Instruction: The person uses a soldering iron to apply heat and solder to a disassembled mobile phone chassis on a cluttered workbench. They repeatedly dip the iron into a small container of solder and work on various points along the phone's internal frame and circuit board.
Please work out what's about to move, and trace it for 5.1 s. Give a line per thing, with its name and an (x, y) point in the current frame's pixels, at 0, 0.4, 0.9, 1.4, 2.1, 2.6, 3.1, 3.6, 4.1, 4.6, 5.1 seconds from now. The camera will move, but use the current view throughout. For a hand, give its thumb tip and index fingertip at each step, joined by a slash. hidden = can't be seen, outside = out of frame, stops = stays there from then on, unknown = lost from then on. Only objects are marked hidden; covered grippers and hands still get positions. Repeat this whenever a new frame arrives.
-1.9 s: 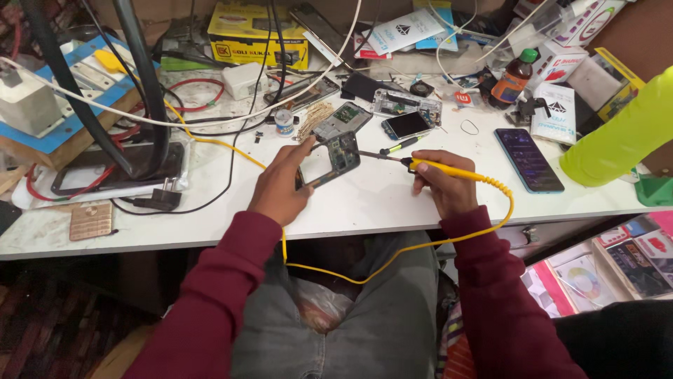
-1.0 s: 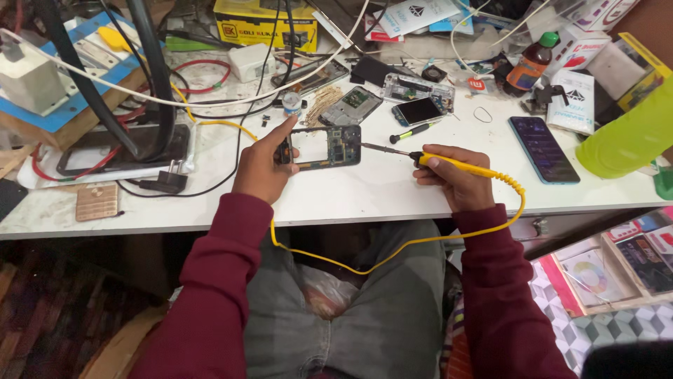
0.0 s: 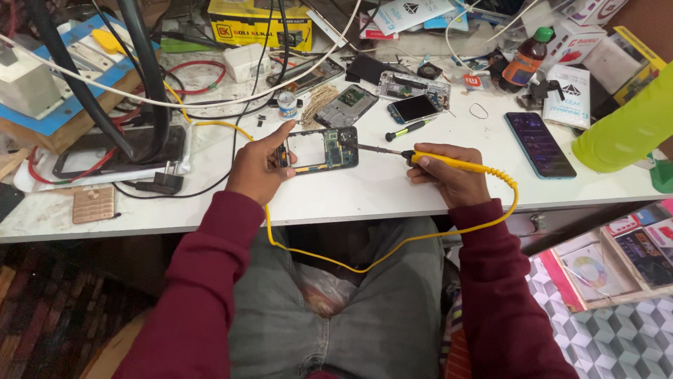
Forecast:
left hand: (293, 177)/(293, 123) (290, 177)/(294, 125) (289, 178)/(294, 128) (287, 179)/(293, 130) (283, 177)/(290, 129) (284, 180)/(289, 129) (285, 180)/(292, 127) (285, 179)/(293, 130) (286, 178)/(293, 132) (285, 171)/(290, 121) (316, 182)/(292, 137)

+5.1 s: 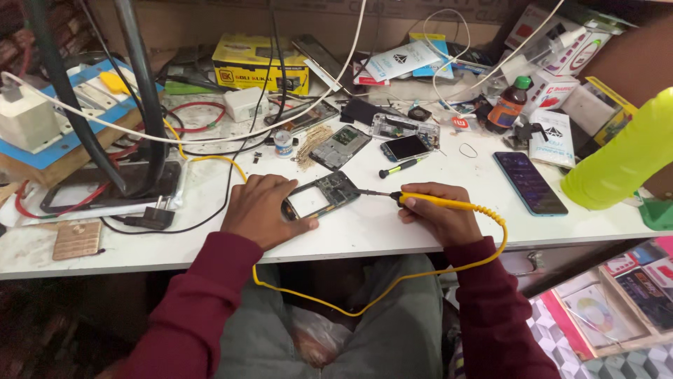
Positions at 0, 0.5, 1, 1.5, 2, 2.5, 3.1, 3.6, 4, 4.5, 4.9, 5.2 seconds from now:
left hand: (315, 226)/(292, 184) (302, 229)/(300, 178) (307, 223)/(293, 182) (306, 224)/(291, 182) (306, 223)/(291, 181) (305, 224)/(292, 183) (304, 226)/(294, 184) (303, 226)/(294, 184) (301, 227)/(294, 183) (301, 229)/(296, 182) (288, 172)/(271, 152) (284, 154)/(267, 135)

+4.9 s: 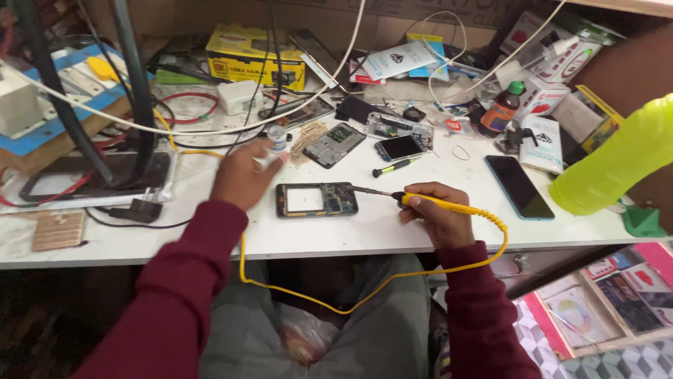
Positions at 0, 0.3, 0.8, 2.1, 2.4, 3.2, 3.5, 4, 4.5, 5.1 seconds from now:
yellow soldering iron: (414, 199) (417, 202) (422, 185) (377, 203) (364, 201) (361, 200) (354, 204) (344, 205) (348, 200) (355, 196)
small round solder container: (277, 138) (277, 134) (279, 152) (291, 160) (291, 161) (295, 166) stops
left hand: (288, 164)/(271, 143) (284, 146)/(268, 127) (280, 172)/(274, 146) (297, 178)/(294, 147) (297, 182)/(294, 148) (282, 180)/(294, 154) (285, 183)/(294, 158) stops
right hand: (413, 195)/(404, 185) (416, 197)/(406, 186) (424, 190)/(415, 176) (368, 212)/(369, 191) (356, 210)/(356, 189) (352, 208)/(353, 188) (347, 211)/(346, 191) (335, 212)/(333, 191) (337, 206)/(339, 188) (349, 199)/(347, 184)

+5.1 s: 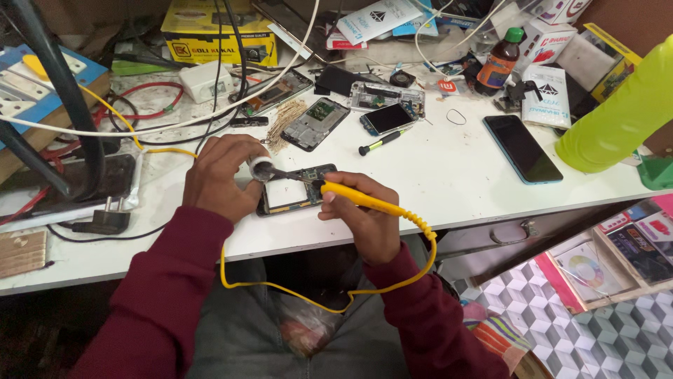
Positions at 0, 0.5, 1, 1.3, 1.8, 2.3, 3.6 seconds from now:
yellow soldering iron: (335, 189) (395, 184) (401, 189) (399, 188) (396, 188) stops
small round solder container: (262, 168) (254, 159) stops
left hand: (259, 178)/(262, 156) (260, 174)/(253, 142) (239, 175)/(238, 129) (230, 175)/(237, 137) (258, 190)/(259, 167) (281, 214)/(266, 171) (277, 223)/(267, 165)
right hand: (329, 193)/(327, 176) (394, 187)/(388, 171) (400, 192)/(392, 182) (398, 191)/(391, 181) (396, 191)/(389, 181) (395, 195)/(387, 193) (392, 195)/(388, 196)

